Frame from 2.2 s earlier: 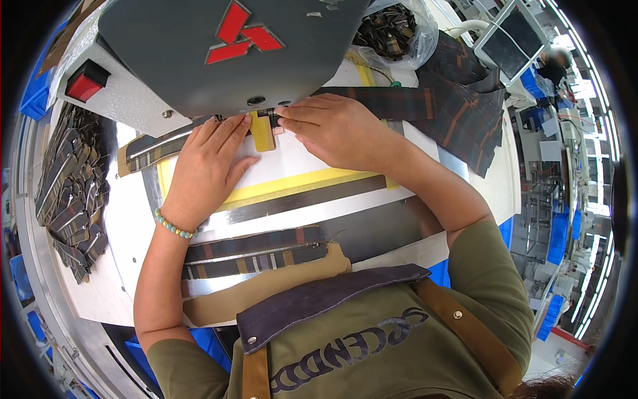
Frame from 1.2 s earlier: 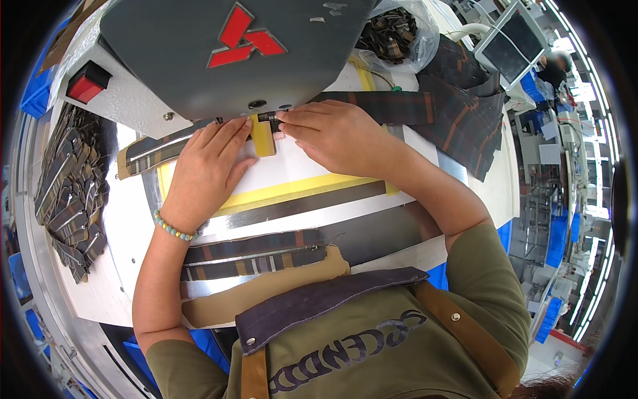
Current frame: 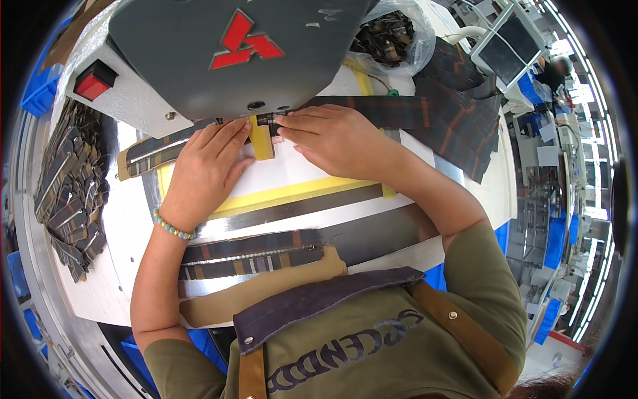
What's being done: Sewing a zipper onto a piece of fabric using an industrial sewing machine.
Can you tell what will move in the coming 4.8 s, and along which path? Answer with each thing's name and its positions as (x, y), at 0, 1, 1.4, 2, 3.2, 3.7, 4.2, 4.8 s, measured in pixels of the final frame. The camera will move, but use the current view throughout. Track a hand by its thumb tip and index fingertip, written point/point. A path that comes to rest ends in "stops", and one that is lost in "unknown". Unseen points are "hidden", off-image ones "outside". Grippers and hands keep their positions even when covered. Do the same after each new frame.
plaid fabric strip with zipper: (272, 124) (263, 173) (294, 217) (304, 220) (166, 314) (182, 238) (230, 202) (216, 154)
left hand: (242, 163)/(246, 125) (220, 183)/(234, 151) (266, 223)/(280, 199) (280, 219)/(291, 209) unknown
right hand: (301, 149)/(284, 132) (305, 166)/(304, 159) (326, 210)/(331, 195) (296, 168)/(287, 154) (234, 288)/(223, 302) (308, 228)/(308, 222) (263, 202)/(267, 198) (297, 140)/(293, 103)

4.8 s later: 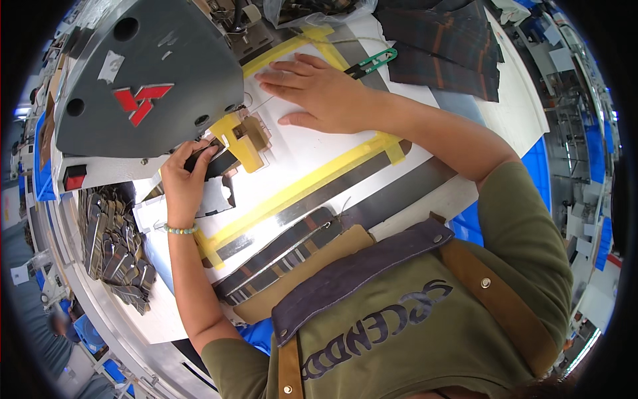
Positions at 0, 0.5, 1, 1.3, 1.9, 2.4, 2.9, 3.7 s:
plaid fabric strip with zipper: (217, 163) (216, 162) (217, 162) (218, 161) (210, 159) (213, 156) (217, 156) (187, 168)
left hand: (212, 150)/(206, 147) (208, 152)/(203, 150) (210, 152)/(205, 151) (204, 156)/(192, 149) (199, 165)/(192, 153) (200, 149)/(199, 145) (213, 149)/(211, 143) (222, 179)/(216, 156)
right hand: (284, 121)/(265, 89) (287, 98)/(277, 93) (288, 150)/(266, 141) (289, 157)/(262, 145) stops

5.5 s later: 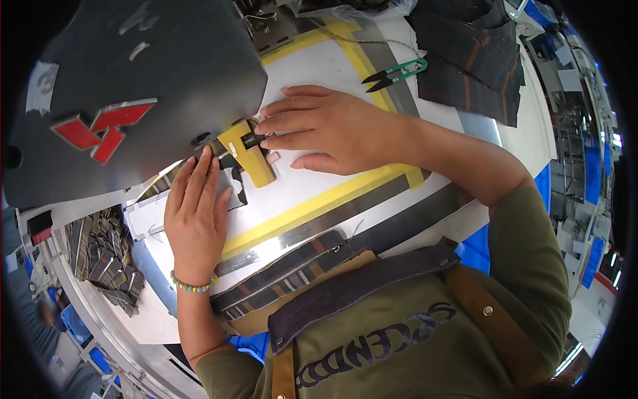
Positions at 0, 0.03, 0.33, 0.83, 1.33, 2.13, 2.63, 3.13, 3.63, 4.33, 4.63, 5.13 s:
plaid fabric strip with zipper: (221, 160) (221, 160) (222, 161) (221, 161) (222, 167) (206, 163) (191, 173) (191, 173) (191, 173) (180, 176) (180, 175) (176, 180)
small dark fabric tab: hidden hidden hidden hidden hidden hidden (266, 209) (246, 187) (262, 183) (249, 139) stops
small dark striped fabric tab: hidden hidden hidden hidden hidden hidden (279, 218) (326, 131) (351, 93) stops
left hand: (221, 191)/(213, 160) (221, 191)/(213, 160) (220, 193)/(213, 162) (219, 192)/(213, 161) (219, 192)/(210, 162) (208, 187)/(199, 166) (277, 215)/(267, 201) (255, 191)/(253, 178) (256, 189)/(250, 184) (262, 187)/(246, 149) stops
right hand: (298, 165)/(271, 147) (297, 166)/(271, 147) (297, 165)/(270, 147) (296, 166)/(258, 140) outside (369, 5)/outside (287, 218)/(271, 197) (338, 135)/(334, 129) (281, 190)/(266, 175) (277, 144)/(275, 138) (280, 143)/(272, 138) (295, 158)/(268, 143)

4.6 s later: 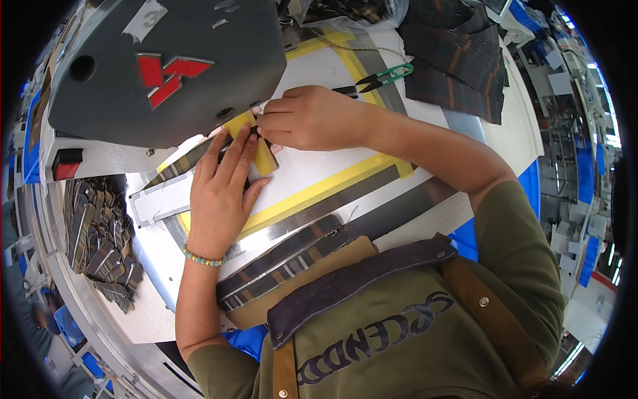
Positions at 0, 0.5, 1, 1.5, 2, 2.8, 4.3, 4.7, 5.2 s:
plaid fabric strip with zipper: (191, 160) (187, 164) (188, 163) (177, 160) (178, 159) (199, 151) stops
small dark fabric tab: (255, 131) (256, 132) (262, 129) (262, 109) (262, 108) (252, 127) hidden hidden hidden
left hand: (260, 180)/(251, 136) (262, 177)/(252, 137) (264, 176)/(254, 136) (261, 153)/(250, 115) (258, 151)/(250, 114) (178, 198)/(167, 183) (274, 167)/(267, 133) (273, 164)/(272, 133) (273, 162)/(267, 128)
right hand: (282, 138)/(275, 133) (296, 153)/(271, 137) (286, 130)/(267, 101) (282, 114)/(268, 89) (280, 111)/(264, 86) (286, 130)/(265, 103) (285, 105)/(296, 109) (285, 103)/(292, 106) (278, 101)/(289, 104)

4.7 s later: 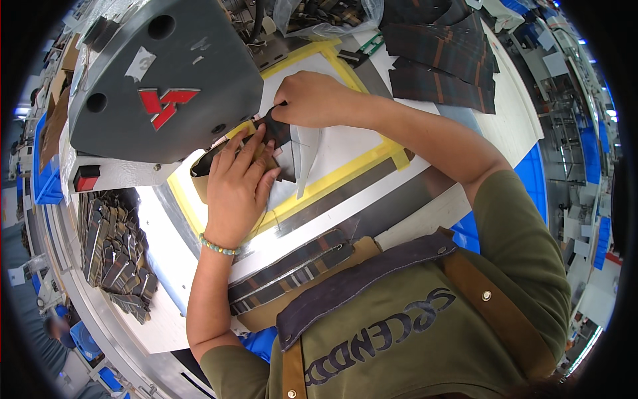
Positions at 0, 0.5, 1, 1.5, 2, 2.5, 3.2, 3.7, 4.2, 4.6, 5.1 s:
plaid fabric strip with zipper: (206, 164) (206, 163) (205, 164) (203, 164) (255, 139) (254, 132) (244, 120) (243, 130) (245, 140) (250, 147) (256, 141)
left hand: (273, 172)/(269, 144) (273, 170)/(264, 139) (265, 168)/(263, 144) (255, 171)/(262, 140) (244, 167)/(246, 145) (246, 166)/(241, 138) (233, 145)/(222, 130) (239, 156)/(229, 134) (246, 148)/(242, 147) (242, 138)/(241, 149) (248, 136)/(243, 149)
right hand: (278, 114)/(287, 116) (272, 113)/(284, 115) (304, 132)/(274, 141) (302, 133)/(273, 143) (305, 134)/(276, 140) (297, 128)/(269, 134) (283, 112)/(261, 114) (289, 129)/(260, 135) (301, 129)/(266, 133) (304, 134)/(273, 152) (304, 136)/(274, 147)

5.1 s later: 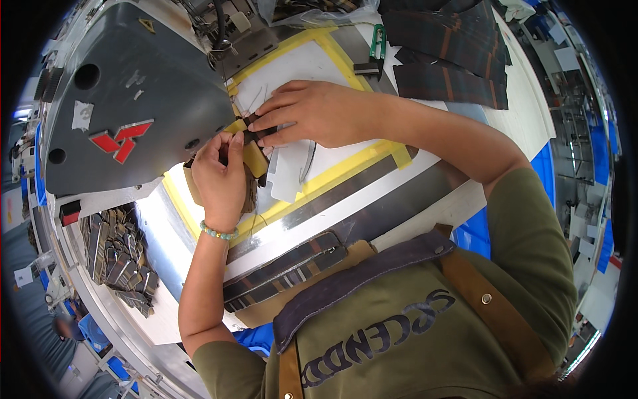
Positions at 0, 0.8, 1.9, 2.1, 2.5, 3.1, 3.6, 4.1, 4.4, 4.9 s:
plaid fabric strip with zipper: (246, 140) (246, 139) (245, 138) (246, 137) (244, 138) (241, 127) (237, 120) (235, 120) (238, 128) (245, 137)
left hand: (238, 134)/(235, 148) (244, 162)/(242, 135) (245, 165)/(232, 134) (241, 171)/(231, 137) (247, 170)/(228, 133) (237, 163)/(227, 128) (220, 147)/(214, 130) (218, 148)/(215, 127) (226, 157)/(222, 128) (223, 172)/(239, 123)

